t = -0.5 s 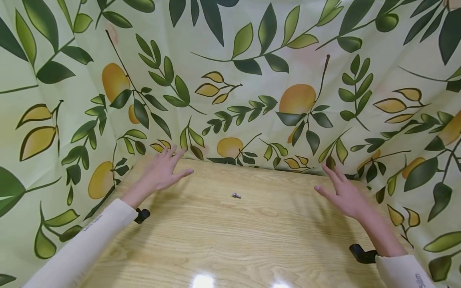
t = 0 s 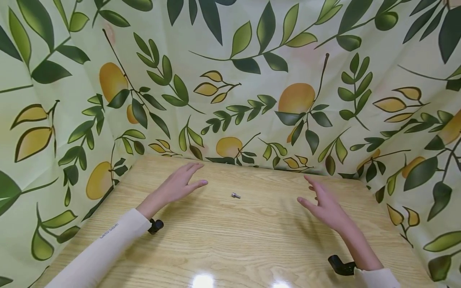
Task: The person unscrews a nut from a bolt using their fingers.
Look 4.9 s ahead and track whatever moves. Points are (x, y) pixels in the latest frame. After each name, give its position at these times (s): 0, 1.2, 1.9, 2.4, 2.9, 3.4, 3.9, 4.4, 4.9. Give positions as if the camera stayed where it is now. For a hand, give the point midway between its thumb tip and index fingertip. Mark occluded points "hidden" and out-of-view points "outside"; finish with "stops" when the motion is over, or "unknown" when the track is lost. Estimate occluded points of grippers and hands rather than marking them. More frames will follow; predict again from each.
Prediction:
small silver bolt: (236, 195) (236, 195) (236, 196) (238, 193) (242, 194) (244, 196) (246, 199) (249, 197) (249, 196)
small silver nut: (234, 195) (234, 195) (235, 194) (236, 193) (240, 194) (244, 196) stops
left hand: (206, 173) (236, 193) (238, 199) (238, 196) (242, 197) (247, 199) (251, 202) (250, 201) (248, 199)
right hand: (305, 188) (271, 194) (271, 195) (267, 193) (257, 194) (249, 197) stops

